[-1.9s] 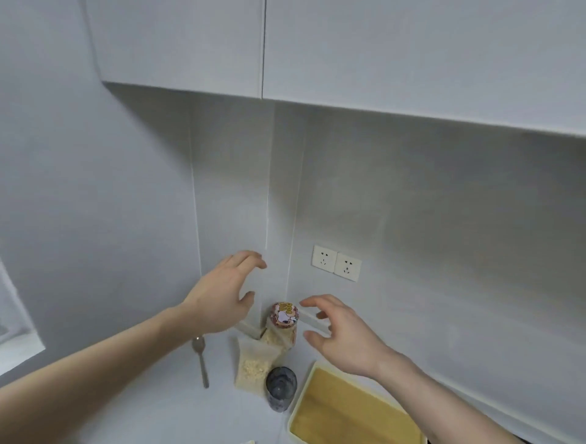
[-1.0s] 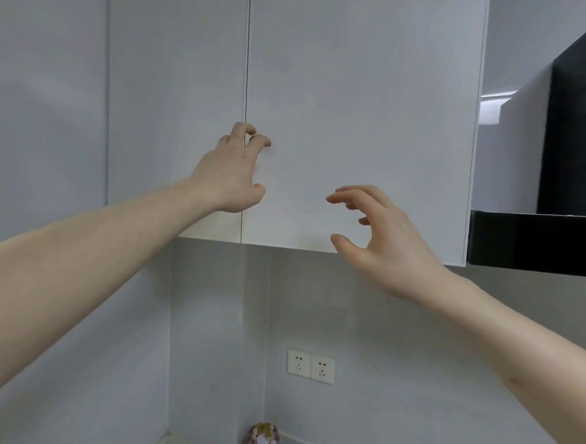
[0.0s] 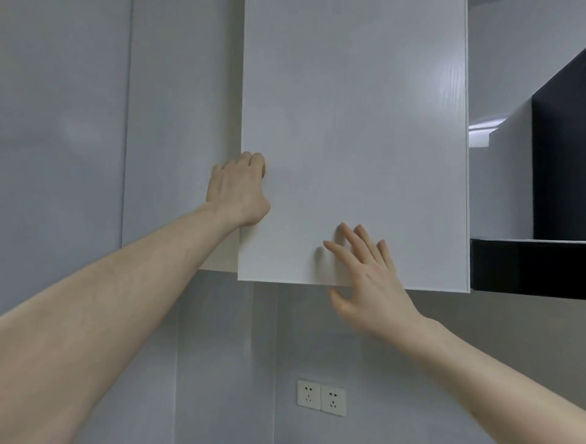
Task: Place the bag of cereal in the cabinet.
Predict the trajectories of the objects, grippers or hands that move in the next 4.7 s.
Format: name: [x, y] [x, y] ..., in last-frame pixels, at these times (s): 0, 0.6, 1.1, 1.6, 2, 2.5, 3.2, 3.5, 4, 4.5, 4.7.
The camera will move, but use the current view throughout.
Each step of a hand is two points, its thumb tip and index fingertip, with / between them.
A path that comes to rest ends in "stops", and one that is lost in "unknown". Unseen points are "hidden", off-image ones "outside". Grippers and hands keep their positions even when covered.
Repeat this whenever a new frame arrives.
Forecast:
white cabinet door with black knob: [355, 133] [344, 127] [393, 107] [473, 113] [535, 107] [503, 132] stops
left hand: [250, 195]/[257, 176] [249, 162]/[259, 138] [312, 139]/[342, 55] [307, 268]/[339, 206] [340, 342]/[386, 275] outside outside outside outside outside outside
right hand: [336, 288]/[326, 240] [288, 329]/[286, 253] [318, 321]/[341, 239] [497, 343]/[532, 248] outside outside outside outside outside outside outside

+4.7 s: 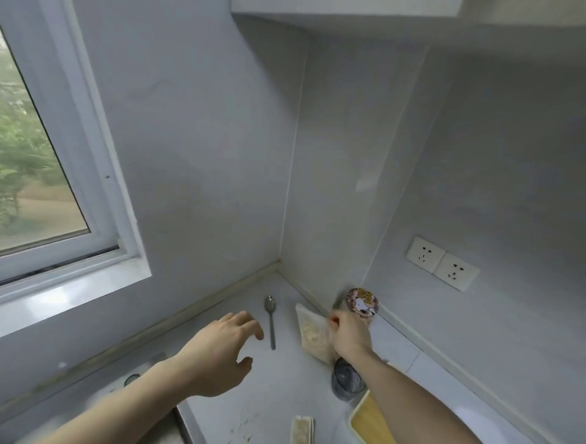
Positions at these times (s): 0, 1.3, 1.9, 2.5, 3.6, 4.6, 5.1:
clear zip bag of cereal: [315, 335] [542, 15] outside outside outside outside outside

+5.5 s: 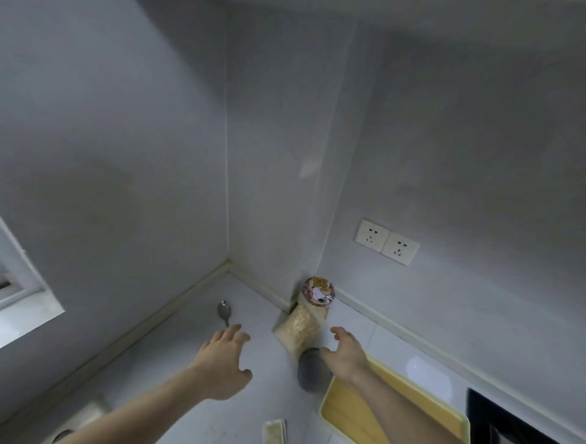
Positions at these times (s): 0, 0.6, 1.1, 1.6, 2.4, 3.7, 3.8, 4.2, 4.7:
clear zip bag of cereal: [298, 330] [297, 328] [281, 323] [280, 320] [396, 163] hidden hidden hidden outside
left hand: [252, 369]/[249, 331] [241, 357]/[236, 325] [243, 345]/[238, 307] [253, 283]/[256, 278] outside outside outside outside outside
right hand: [320, 348]/[331, 330] [320, 329]/[315, 326] [289, 309]/[286, 311] [297, 271]/[298, 276] outside unknown

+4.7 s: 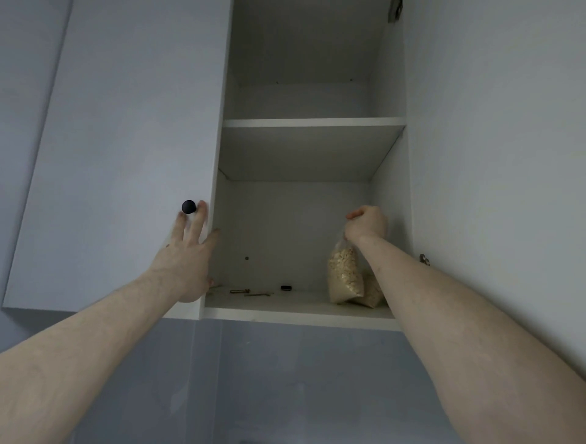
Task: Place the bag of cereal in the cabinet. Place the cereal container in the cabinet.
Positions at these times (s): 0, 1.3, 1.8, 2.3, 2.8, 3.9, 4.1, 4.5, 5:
clear zip bag of cereal: [344, 272] [342, 281] stops
left hand: [216, 273]/[219, 222] [215, 274]/[221, 228] [210, 274]/[219, 230] [198, 320]/[209, 272] outside outside outside outside outside
right hand: [354, 226]/[347, 218] [360, 248]/[364, 247] [326, 244]/[327, 227] [259, 331]/[260, 315] outside outside outside outside outside

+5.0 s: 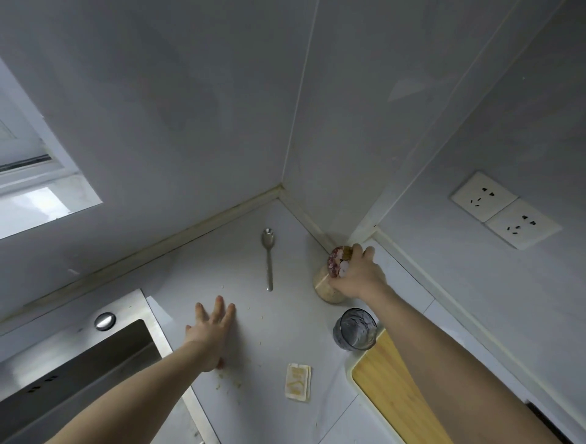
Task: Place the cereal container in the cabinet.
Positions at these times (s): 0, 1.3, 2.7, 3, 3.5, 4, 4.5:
cereal jar with patterned lid: [336, 275] [280, 345] hidden hidden hidden hidden hidden
left hand: [209, 354]/[231, 302] [247, 385]/[245, 314] unknown
right hand: [329, 279]/[353, 249] [263, 372]/[297, 309] unknown

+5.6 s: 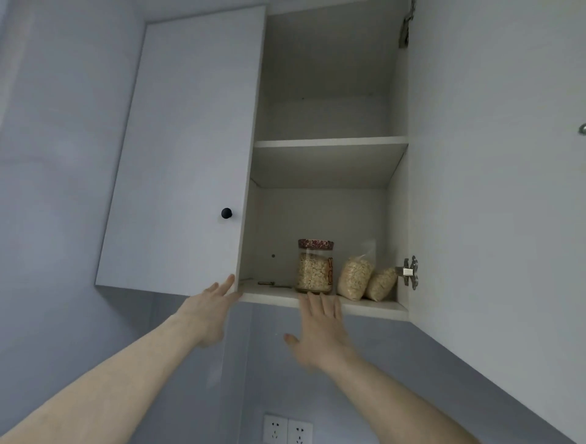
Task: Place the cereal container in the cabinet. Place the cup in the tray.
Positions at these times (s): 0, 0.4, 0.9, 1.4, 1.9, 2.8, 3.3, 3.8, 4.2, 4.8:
white cabinet door with black knob: [499, 174] [499, 174] [499, 174] [427, 138] [406, 131] [330, 155] [336, 172] [340, 175] stops
left hand: [213, 321]/[243, 283] [214, 405]/[245, 341] outside/[355, 399] outside outside/[561, 229] [235, 309]/[245, 238] [244, 330]/[248, 266] [253, 343]/[263, 275] [251, 348]/[266, 284] [249, 397]/[267, 327]
right hand: [286, 331]/[303, 291] [262, 399]/[265, 343] outside outside outside [355, 326]/[358, 261] [332, 325]/[349, 269] [331, 325]/[346, 272] [332, 324]/[346, 273] [309, 368]/[317, 306]

